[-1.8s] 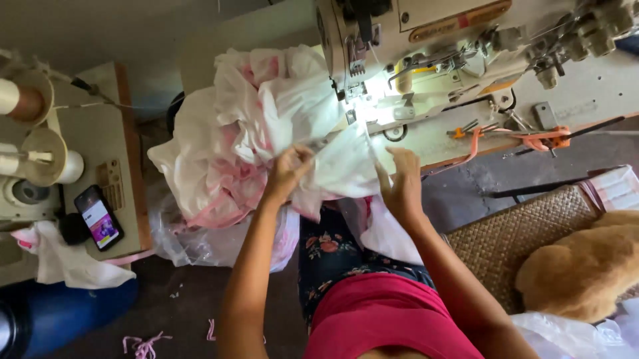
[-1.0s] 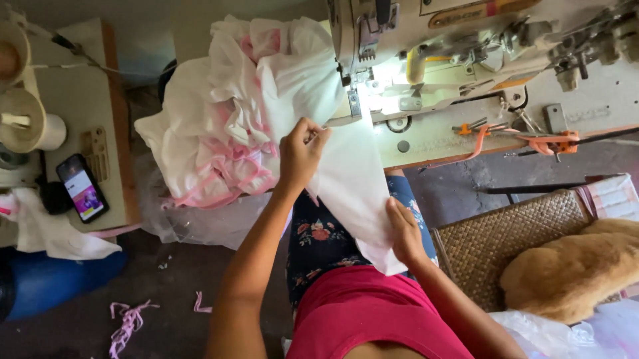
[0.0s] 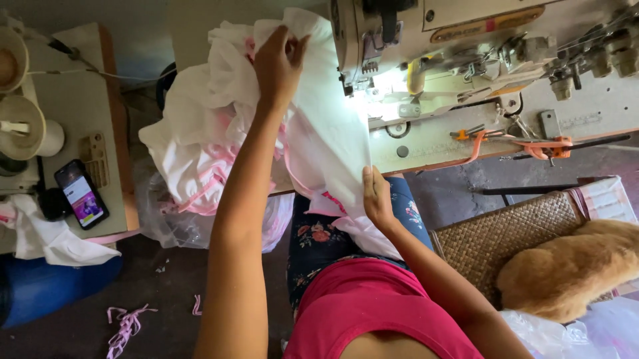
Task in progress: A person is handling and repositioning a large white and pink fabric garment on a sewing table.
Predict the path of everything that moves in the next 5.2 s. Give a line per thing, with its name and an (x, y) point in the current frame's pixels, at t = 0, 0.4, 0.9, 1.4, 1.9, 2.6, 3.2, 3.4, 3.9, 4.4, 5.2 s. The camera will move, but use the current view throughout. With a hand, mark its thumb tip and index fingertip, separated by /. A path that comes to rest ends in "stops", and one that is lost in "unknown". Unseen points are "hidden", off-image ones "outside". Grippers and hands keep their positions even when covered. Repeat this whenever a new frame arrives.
white garment with pink trim: (327, 135) (324, 119) (320, 152) (309, 131) (310, 124) (307, 106) (284, 85) (274, 88) (287, 85) (287, 85) hidden
white garment with pink trim: hidden hidden hidden hidden hidden (421, 229) (409, 203) (418, 203) (358, 182) (348, 183) (331, 144)
left hand: (307, 37)/(292, 51) (316, 119)/(284, 102) (263, 136)/(260, 143) (247, 76)/(244, 88) (304, 182)/(290, 171) (275, 121)/(266, 126) (261, 93)/(228, 70) (271, 108)/(232, 93) (326, 152)/(329, 160) (307, 123)/(302, 128) (303, 69)/(290, 77)
right hand: (368, 166)/(367, 184) (365, 136)/(362, 148) (373, 158)/(362, 168) (369, 158)/(362, 174) (367, 137)/(358, 151) (370, 170)/(366, 193) (421, 194)/(422, 192) (431, 208)/(432, 208) (373, 190)/(377, 174) (390, 192)/(384, 203) (371, 157)/(373, 174)

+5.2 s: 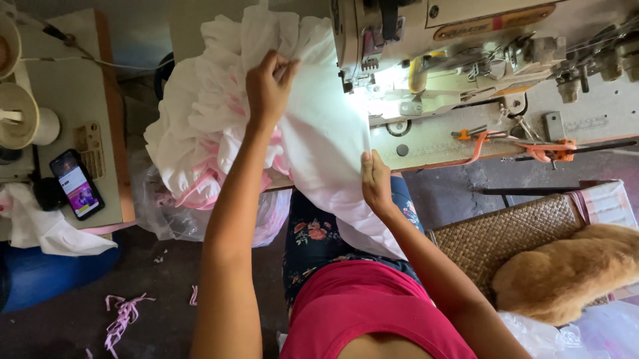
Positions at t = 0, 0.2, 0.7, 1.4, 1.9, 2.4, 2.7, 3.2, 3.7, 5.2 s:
white garment with pink trim: (327, 140) (325, 128) (329, 121) (317, 131) (305, 103) (314, 118) (305, 94) (286, 69) (281, 79) hidden
white garment with pink trim: hidden hidden hidden hidden hidden (422, 240) (416, 225) (414, 223) (350, 213) (329, 143)
left hand: (300, 62)/(287, 69) (296, 30)/(281, 40) (325, 164)/(298, 149) (261, 94)/(259, 106) (311, 136)/(260, 116) (281, 144)/(274, 148) (272, 109)/(264, 117) (285, 68)/(246, 54) (308, 121)/(321, 141) (301, 58)/(284, 62)
right hand: (368, 154)/(369, 171) (368, 153)/(368, 172) (365, 125)/(356, 132) (373, 166)/(363, 181) (362, 127)/(352, 131) (374, 168)/(361, 195) (370, 164)/(364, 187) (407, 190)/(404, 185) (360, 293)/(340, 258) (369, 155)/(371, 173)

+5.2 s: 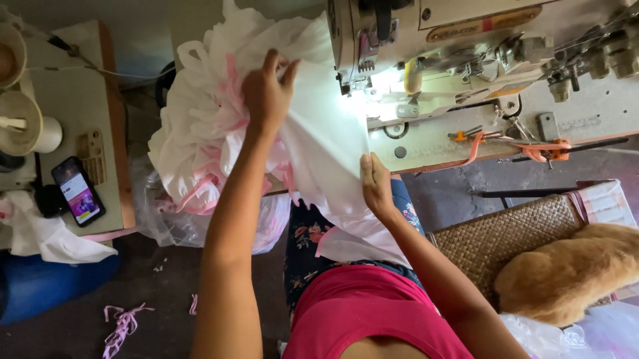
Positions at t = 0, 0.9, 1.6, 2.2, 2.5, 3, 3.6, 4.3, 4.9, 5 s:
white garment with pink trim: (327, 145) (319, 136) (312, 126) (317, 137) (313, 125) (290, 86) (275, 77) (285, 80) stops
white garment with pink trim: hidden hidden hidden hidden (425, 252) (412, 213) (417, 218) (352, 175) (347, 185) (348, 180)
left hand: (298, 62)/(282, 67) (294, 172)/(281, 160) (272, 94)/(262, 96) (278, 164)/(272, 165) (263, 132)/(259, 138) (259, 73)/(246, 82) (254, 103)/(201, 90) (321, 156)/(322, 150) (311, 120)/(303, 127) (326, 124)/(305, 125)
right hand: (367, 156)/(370, 174) (368, 136)/(358, 149) (364, 148)/(357, 162) (368, 154)/(360, 161) (376, 189)/(369, 212) (363, 147)/(359, 146) (420, 214)/(422, 214) (376, 168)/(383, 154) (382, 197)/(374, 202) (383, 191)/(373, 201)

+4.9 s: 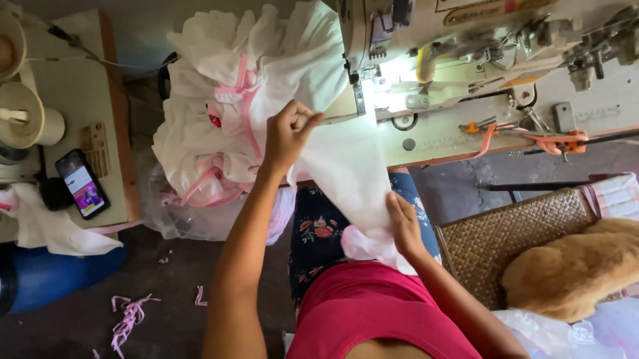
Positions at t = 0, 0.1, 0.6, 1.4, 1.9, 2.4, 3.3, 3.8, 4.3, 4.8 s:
white garment with pink trim: (351, 179) (352, 174) (341, 147) (335, 137) (330, 137) (320, 123) (321, 111) (302, 77) (293, 65) (291, 60)
white garment with pink trim: hidden hidden hidden hidden hidden hidden (424, 241) (432, 227) (436, 205) (362, 180)
left hand: (315, 112)/(306, 119) (329, 117)/(309, 117) (318, 80)/(297, 85) (289, 47)/(268, 52) (292, 142)/(290, 146) (272, 77)/(272, 87) (281, 120)/(279, 131) (268, 64)/(263, 74) (258, 51)/(233, 38) (339, 156)/(336, 162)
right hand: (387, 191)/(378, 197) (388, 185)/(377, 195) (377, 162)/(373, 173) (372, 135)/(369, 153) (376, 151)/(366, 160) (375, 146)/(366, 159) (385, 189)/(376, 215) (377, 143)/(365, 174) (465, 222)/(457, 205) (376, 192)/(376, 163)

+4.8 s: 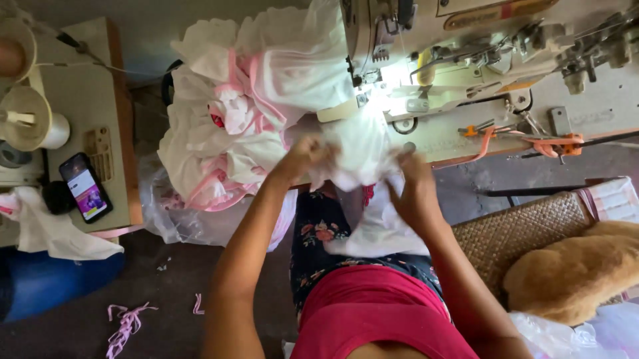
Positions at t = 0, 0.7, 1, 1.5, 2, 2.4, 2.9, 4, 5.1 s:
white garment with pink trim: (364, 179) (354, 175) (345, 154) (337, 131) (336, 129) (336, 138) (325, 131) (321, 106) (299, 69)
left hand: (342, 156)/(339, 162) (327, 121)/(319, 117) (319, 90)/(307, 89) (311, 39)/(295, 46) (316, 77)/(292, 54) (287, 160)/(283, 160) (262, 82)/(259, 93) (266, 103)/(265, 112) (351, 128)/(338, 120)
right hand: (378, 192)/(378, 163) (387, 192)/(379, 186) (382, 174)/(374, 182) (376, 154)/(376, 172) (376, 128)/(375, 145) (382, 149)/(374, 164) (379, 157)/(370, 174) (387, 195)/(385, 222) (457, 272)/(445, 246)

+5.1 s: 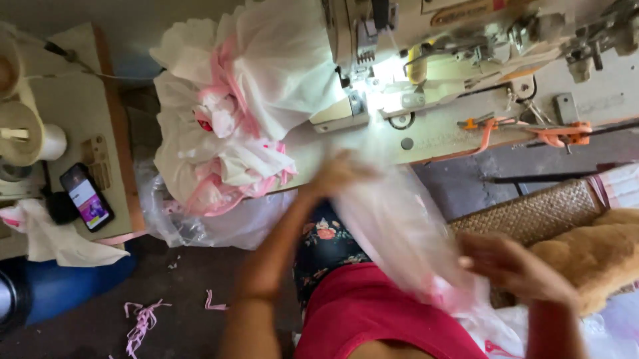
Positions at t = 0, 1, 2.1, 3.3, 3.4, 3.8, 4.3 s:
white garment with pink trim: (404, 229) (342, 162) (327, 135) (325, 129) (323, 122) (311, 110) (320, 134)
left hand: (340, 128)/(327, 119) (285, 110)/(284, 119) (284, 62)/(267, 73) (287, 132)/(279, 138) (284, 121)/(276, 127) (292, 116)/(257, 108) (275, 156)/(272, 159)
right hand: (454, 271)/(443, 243) (387, 141)/(381, 145) (373, 157)/(373, 176) (375, 152)/(366, 167) (376, 155)/(366, 171) (367, 127)/(358, 142) (381, 179)/(370, 206)

